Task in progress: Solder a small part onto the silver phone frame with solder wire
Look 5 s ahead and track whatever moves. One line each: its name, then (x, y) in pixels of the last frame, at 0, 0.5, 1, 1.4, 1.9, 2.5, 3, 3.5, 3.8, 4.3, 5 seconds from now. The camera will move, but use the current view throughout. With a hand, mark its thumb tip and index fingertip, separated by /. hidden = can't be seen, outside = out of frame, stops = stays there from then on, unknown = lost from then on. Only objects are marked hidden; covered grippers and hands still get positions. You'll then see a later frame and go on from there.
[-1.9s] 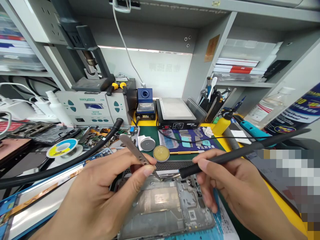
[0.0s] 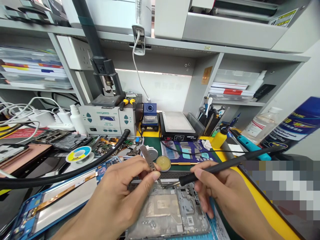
metal tweezers: (151, 164) (150, 164) (151, 164) (151, 164) (151, 164) (151, 164) (151, 167) (152, 166) (157, 165) stops
black soldering iron: (219, 167) (219, 167) (218, 167) (218, 168) (218, 168) (218, 170) (219, 172) (218, 171) (220, 171) (219, 169) (220, 174)
left hand: (155, 172)/(147, 190) (155, 171)/(148, 188) (155, 172)/(147, 190) (165, 172)/(157, 179) (156, 169)/(160, 179) (156, 170)/(148, 189) (157, 173)/(164, 183) (159, 172)/(165, 185) (163, 169)/(163, 186) (166, 171)/(160, 188) (168, 171)/(163, 187)
right hand: (188, 164)/(193, 177) (188, 164)/(193, 177) (189, 164)/(193, 176) (189, 165)/(194, 175) (191, 164)/(194, 177) (192, 169)/(192, 173) (194, 177)/(194, 176) (194, 175)/(192, 176) (194, 174)/(193, 176) (191, 171)/(192, 175) (192, 173)/(194, 177)

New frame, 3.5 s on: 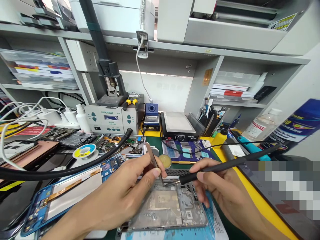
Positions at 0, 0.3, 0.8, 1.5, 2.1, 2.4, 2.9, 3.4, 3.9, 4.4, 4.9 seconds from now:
metal tweezers: (154, 162) (158, 161) (160, 161) (161, 160) (159, 161) (159, 162) (157, 161) (156, 163) (155, 162) stops
black soldering iron: (216, 168) (217, 168) (216, 166) (217, 171) (216, 177) (215, 177) (215, 177) (214, 177) (215, 176) (217, 173) (216, 172)
left hand: (161, 167)/(166, 180) (164, 165)/(164, 181) (167, 167)/(160, 183) (169, 167)/(163, 182) (169, 168)/(161, 179) (168, 168)/(162, 181) (167, 167)/(163, 180) (168, 170)/(167, 182) (167, 168)/(166, 179) (165, 169)/(163, 180) (166, 167)/(163, 179)
right hand: (193, 172)/(191, 173) (193, 171)/(192, 173) (190, 167)/(192, 172) (191, 169)/(193, 174) (189, 177)/(193, 179) (189, 178)/(192, 178) (188, 179)/(190, 178) (188, 179)/(191, 178) (189, 178)/(192, 179) (189, 174)/(193, 178) (190, 172)/(193, 176)

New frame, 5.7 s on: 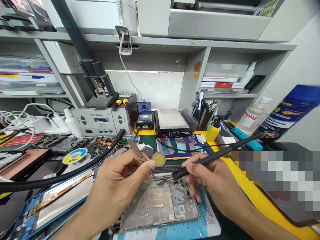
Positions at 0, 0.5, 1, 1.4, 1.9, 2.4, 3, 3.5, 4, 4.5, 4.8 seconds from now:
metal tweezers: (142, 159) (143, 159) (144, 159) (143, 158) (140, 159) (132, 161) (134, 165) (130, 161) stops
black soldering iron: (203, 162) (202, 161) (202, 160) (202, 159) (202, 160) (202, 160) (203, 160) (206, 167) (206, 172) (204, 168) (206, 167)
left hand: (154, 162)/(152, 173) (154, 164)/(153, 175) (154, 165)/(151, 181) (154, 162)/(154, 177) (153, 161)/(151, 168) (136, 164)/(142, 181) (139, 167)/(147, 179) (140, 162)/(147, 171) (134, 164)/(144, 176) stops
right hand: (181, 161)/(184, 168) (180, 160)/(184, 168) (181, 161)/(185, 168) (180, 161)/(184, 167) (180, 162)/(185, 168) (180, 161)/(185, 168) (182, 164)/(183, 167) (187, 176)/(185, 174) (189, 180)/(186, 178) (192, 176)/(187, 176) (193, 177)/(188, 174)

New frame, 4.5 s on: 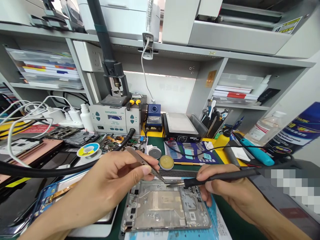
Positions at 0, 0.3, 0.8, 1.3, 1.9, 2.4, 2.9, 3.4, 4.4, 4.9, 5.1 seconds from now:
metal tweezers: (145, 163) (146, 163) (148, 167) (147, 164) (148, 164) (148, 163) (148, 163) (150, 166) stops
left hand: (150, 168)/(159, 179) (150, 166)/(158, 177) (154, 169)/(162, 177) (153, 168)/(159, 174) (153, 166)/(160, 175) (154, 165)/(162, 172) (154, 167)/(162, 173) (157, 172)/(162, 174) (158, 172)/(163, 180) (158, 172)/(162, 182) (160, 172)/(162, 181)
right hand: (205, 183)/(200, 182) (205, 185)/(200, 181) (204, 184)/(198, 180) (204, 184)/(198, 181) (204, 183)/(200, 180) (203, 182)/(199, 179) (203, 183)/(198, 180) (204, 184)/(199, 181) (201, 179)/(197, 176) (200, 174)/(196, 173) (201, 172)/(196, 172)

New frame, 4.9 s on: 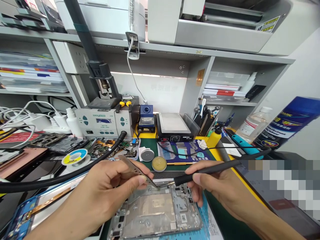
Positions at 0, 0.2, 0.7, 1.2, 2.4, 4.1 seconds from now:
left hand: (147, 176)/(150, 186) (149, 176)/(151, 184) (148, 175)/(151, 181) (147, 172)/(149, 179) (148, 173)/(151, 176) unknown

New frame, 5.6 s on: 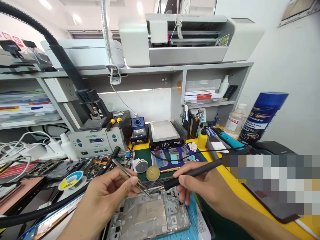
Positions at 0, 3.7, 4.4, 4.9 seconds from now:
black soldering iron: (193, 173) (168, 215) (165, 217) (166, 214)
right hand: (175, 177)/(173, 179) (171, 226)/(172, 236) (163, 227)/(165, 223) unknown

